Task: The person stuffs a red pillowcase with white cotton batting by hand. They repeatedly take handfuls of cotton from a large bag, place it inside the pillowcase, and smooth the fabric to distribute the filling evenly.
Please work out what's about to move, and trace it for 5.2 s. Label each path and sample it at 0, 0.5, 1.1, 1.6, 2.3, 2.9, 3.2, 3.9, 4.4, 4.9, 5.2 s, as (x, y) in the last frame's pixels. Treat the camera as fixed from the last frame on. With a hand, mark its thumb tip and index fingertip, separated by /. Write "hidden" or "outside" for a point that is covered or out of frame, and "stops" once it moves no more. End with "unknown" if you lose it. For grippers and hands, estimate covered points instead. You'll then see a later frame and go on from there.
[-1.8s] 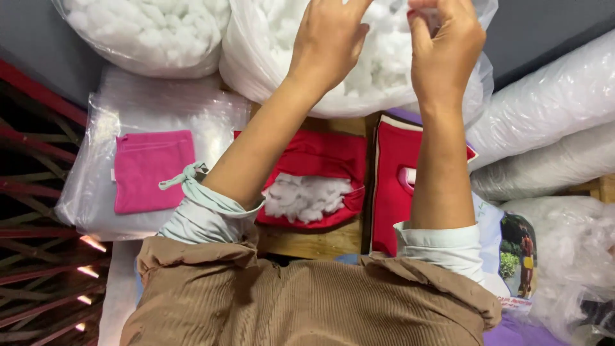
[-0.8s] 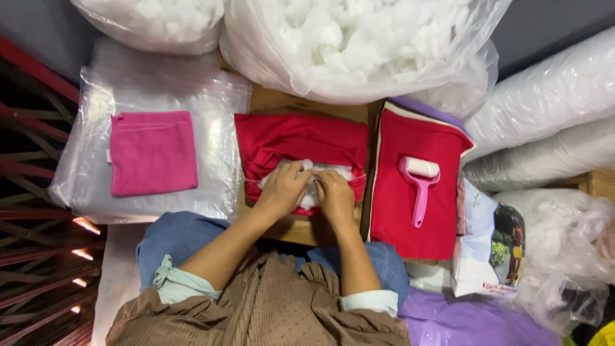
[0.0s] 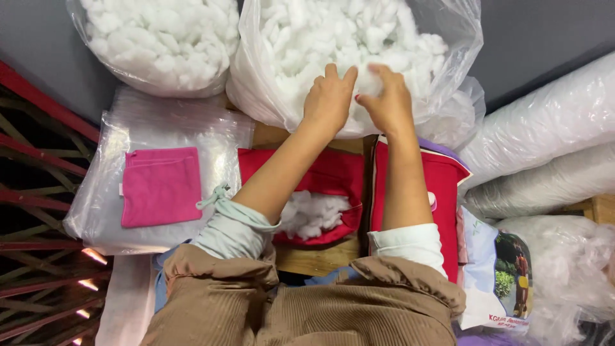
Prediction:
red pillowcase: (312, 187) (312, 187) (312, 187) (312, 187) (312, 187) (293, 204) (294, 197) (295, 190) (296, 195) (296, 193) (294, 200)
handful of white cotton: (366, 85) (376, 124) (313, 215) (309, 218) (311, 213) (311, 222) (309, 221) hidden hidden hidden hidden
left hand: (333, 98)/(349, 73) (340, 125)/(359, 111) (286, 229)/(297, 218) (294, 227)/(300, 203) (294, 204)/(296, 206) (302, 227)/(299, 213) (299, 227)/(306, 212) (289, 211)/(291, 205) (290, 210)/(290, 210) (298, 221)/(299, 205) (301, 214)/(299, 201)
right hand: (361, 101)/(372, 68) (396, 136)/(402, 123) (315, 223)/(328, 192) (324, 224)/(320, 211) (332, 214)/(331, 207) (325, 229)/(325, 208) (320, 228)/(317, 216) (305, 224)/(299, 220) (312, 227)/(310, 213) (311, 222)/(307, 204) (345, 225)/(343, 207)

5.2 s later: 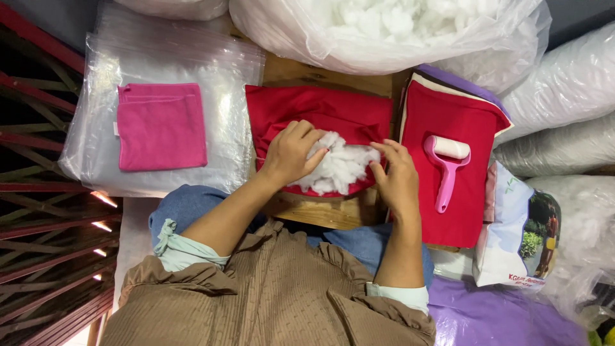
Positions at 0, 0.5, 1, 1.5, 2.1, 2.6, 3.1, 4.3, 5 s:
red pillowcase: (319, 133) (321, 130) (321, 127) (319, 128) (325, 126) (322, 127) (353, 131) (321, 132) (329, 125)
left hand: (325, 150)/(323, 135) (324, 158)/(322, 153) (318, 174)/(329, 139) (307, 170)/(321, 143) (317, 175)/(318, 144) (276, 142)/(271, 139) (287, 116)/(286, 107) (295, 148)/(301, 144) (303, 125)/(308, 111)
right hand: (371, 166)/(372, 145) (334, 178)/(340, 149) (332, 178)/(337, 142) (331, 169)/(325, 145) (321, 173)/(325, 145) (370, 151)/(381, 138) (434, 130)/(435, 123) (364, 169)/(366, 151) (372, 136)/(371, 115)

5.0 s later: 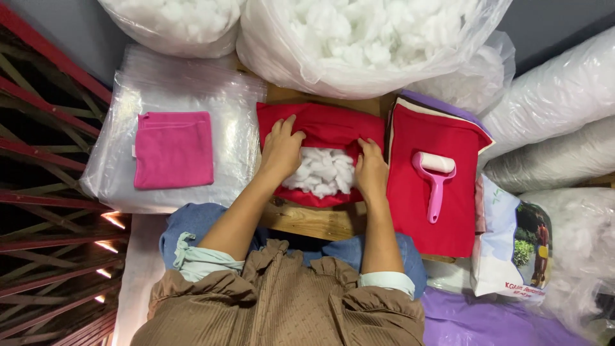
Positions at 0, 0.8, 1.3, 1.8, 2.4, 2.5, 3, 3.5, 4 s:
handful of white cotton: hidden hidden (357, 23) (359, 112) (316, 167) (318, 173) (317, 173) hidden hidden
left hand: (297, 150)/(302, 137) (339, 122)/(346, 101) (332, 21)/(336, 22) (339, 125)/(354, 127) (306, 170)/(321, 140) (304, 168)/(319, 150) (309, 170)/(314, 162) (302, 171)/(309, 159) (311, 185)/(314, 177)
right hand: (361, 158)/(359, 139) (349, 127)/(367, 98) (365, 33)/(365, 24) (364, 131)/(367, 121) (325, 184)/(325, 163) (329, 178)/(326, 168) (319, 180)/(326, 159) (364, 166)/(366, 171) (341, 185)/(349, 161)

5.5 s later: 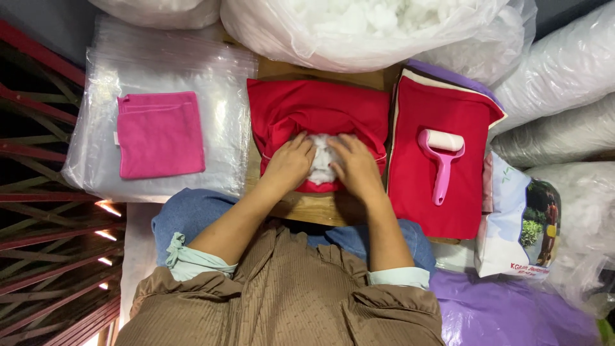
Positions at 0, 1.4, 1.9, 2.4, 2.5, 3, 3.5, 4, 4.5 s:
handful of white cotton: hidden hidden hidden hidden hidden hidden outside (406, 66) (331, 159)
left hand: (308, 166)/(314, 146) (306, 166)/(311, 147) (307, 155)/(308, 128) (318, 183)/(325, 144) (318, 179)/(326, 144) (360, 44)/outside outside (370, 96)/(390, 81) (314, 176)/(321, 147)
right hand: (334, 166)/(329, 142) (330, 173)/(328, 152) (331, 149)/(338, 126) (328, 163)/(333, 134) (327, 171)/(334, 143) (384, 46)/outside outside (419, 93)/(415, 84) (344, 170)/(349, 139)

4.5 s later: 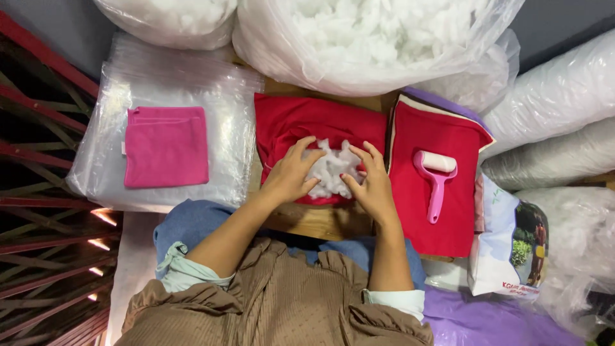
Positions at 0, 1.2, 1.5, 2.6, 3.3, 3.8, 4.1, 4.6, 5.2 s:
red pillowcase: (320, 141) (320, 141) (321, 141) (321, 140) (344, 141) (350, 140) (321, 149) stops
handful of white cotton: (332, 166) (321, 172) (331, 164) hidden hidden hidden hidden hidden hidden
left hand: (315, 182)/(323, 155) (305, 164)/(312, 159) (300, 150)/(303, 145) (321, 179)/(323, 162) (273, 118)/(265, 119) (249, 115)/(247, 95) (251, 182)/(261, 168) (313, 170)/(317, 145) (311, 160)/(299, 136)
right hand: (344, 177)/(350, 147) (333, 176)/(330, 165) (356, 163)/(362, 157) (326, 183)/(327, 153) (426, 158)/(436, 154) (445, 163)/(465, 169) (386, 196)/(382, 188) (325, 169)/(328, 152) (339, 156)/(351, 139)

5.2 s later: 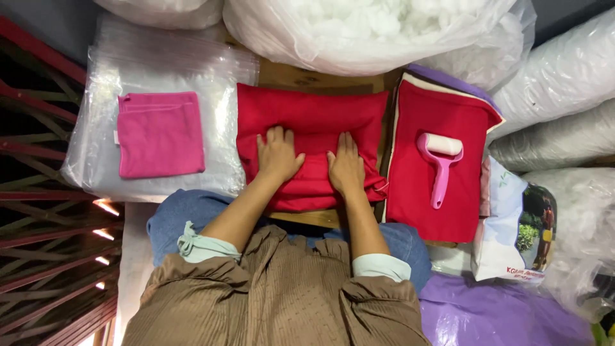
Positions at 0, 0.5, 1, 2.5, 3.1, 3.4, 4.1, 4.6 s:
red pillowcase: (312, 147) (310, 152) (308, 157) (305, 149) (306, 148) (301, 153) (310, 156) (310, 147)
left hand: (303, 157)/(289, 133) (302, 144)/(278, 121) (294, 117)/(271, 104) (294, 155)/(289, 143) (304, 155)/(303, 136) (283, 143)/(269, 127) (297, 121)/(287, 104) (295, 141)/(286, 119)
right hand: (330, 151)/(342, 134) (335, 140)/(348, 126) (344, 124)/(359, 110) (347, 167)/(349, 154) (309, 157)/(307, 137) (324, 149)/(334, 131) (325, 120)/(336, 103) (332, 148)/(345, 130)

